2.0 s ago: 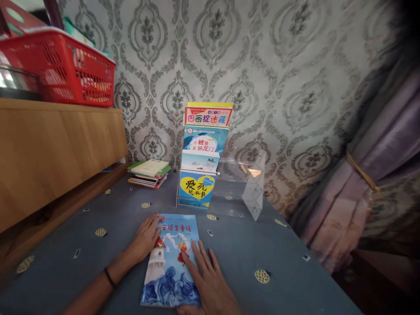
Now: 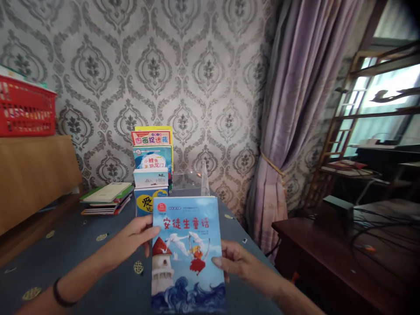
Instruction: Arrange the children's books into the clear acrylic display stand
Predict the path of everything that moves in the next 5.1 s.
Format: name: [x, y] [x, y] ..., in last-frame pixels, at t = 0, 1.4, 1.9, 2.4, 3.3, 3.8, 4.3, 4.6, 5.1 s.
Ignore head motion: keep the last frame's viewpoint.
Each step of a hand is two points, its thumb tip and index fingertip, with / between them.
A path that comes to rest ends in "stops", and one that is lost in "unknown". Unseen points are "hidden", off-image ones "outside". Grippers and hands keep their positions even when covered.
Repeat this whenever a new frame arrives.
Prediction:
blue Andersen fairy tales book: [187, 254] [195, 139] [193, 142] [192, 147] [191, 152] stops
left hand: [164, 227]/[172, 227] [182, 129]/[182, 130] [178, 134]/[180, 134] [177, 139]/[177, 123] [178, 119]/[177, 120] [165, 134]/[159, 135] [164, 133]/[158, 135] [164, 133]/[158, 135] [174, 130]/[173, 126]
right hand: [212, 260]/[204, 264] [204, 143]/[204, 142] [200, 146]/[200, 145] [200, 151]/[200, 150] [198, 144]/[202, 151] [199, 144]/[201, 151] [199, 145]/[200, 151] [199, 145]/[201, 151] [203, 146]/[203, 152]

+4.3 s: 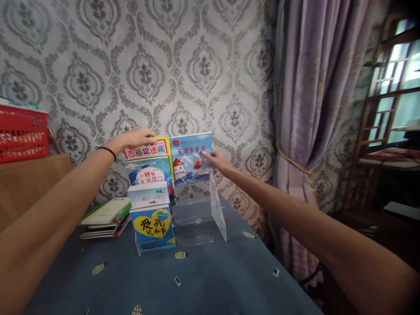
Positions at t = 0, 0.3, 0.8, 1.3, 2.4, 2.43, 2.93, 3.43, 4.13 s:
left hand: [156, 143]/[150, 146] [157, 143]/[150, 146] [168, 138]/[168, 133] [176, 140]/[173, 142] [176, 140]/[174, 142] [176, 140]/[174, 142] [173, 137]/[173, 137] [176, 140]/[176, 137] [175, 142]/[173, 139]

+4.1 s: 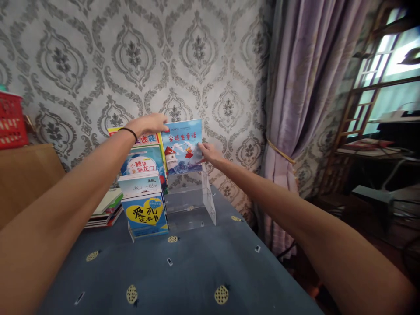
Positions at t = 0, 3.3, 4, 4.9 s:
left hand: [166, 131]/[165, 128] [167, 133]/[156, 133] [156, 116]/[151, 123] [98, 214]/[97, 202]

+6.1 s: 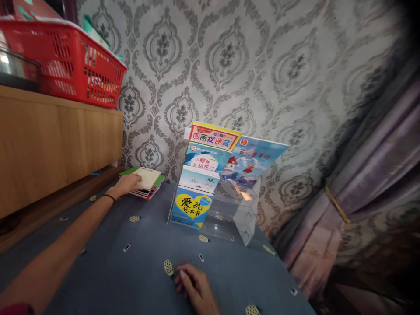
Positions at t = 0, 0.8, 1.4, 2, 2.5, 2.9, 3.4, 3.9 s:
cream and green Three Kingdoms book: [146, 179] [143, 178] [145, 179] [138, 182] [136, 188] [131, 206] [147, 277] [150, 282]
left hand: [141, 185]/[139, 183] [131, 176]/[131, 177] [136, 185]/[136, 184] [123, 190]/[123, 181] [126, 204]/[128, 197] [121, 230]/[121, 221] outside [150, 265]/[159, 251]
right hand: [180, 269]/[171, 273] [179, 269]/[171, 275] [179, 269]/[171, 274] [180, 271]/[170, 275] [177, 269]/[169, 274] [165, 269]/[159, 274] [168, 274]/[159, 272] [163, 276]/[158, 257]

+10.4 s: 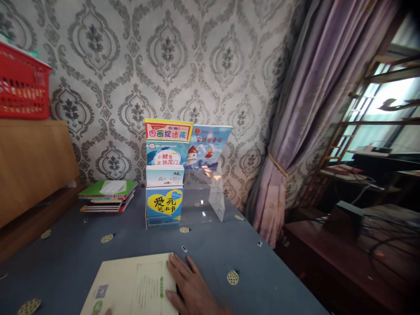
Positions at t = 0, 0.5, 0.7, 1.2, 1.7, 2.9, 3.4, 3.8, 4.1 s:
cream and green Three Kingdoms book: [133, 287] [126, 302] [128, 295] [125, 287] [144, 280] outside outside outside outside
right hand: [166, 297]/[163, 265] [169, 292]/[165, 264] [172, 284]/[164, 264] [175, 275]/[165, 266] [173, 281]/[159, 276] [116, 293]/[126, 252] [126, 293]/[134, 254] [138, 288]/[145, 253] [159, 277]/[164, 248]

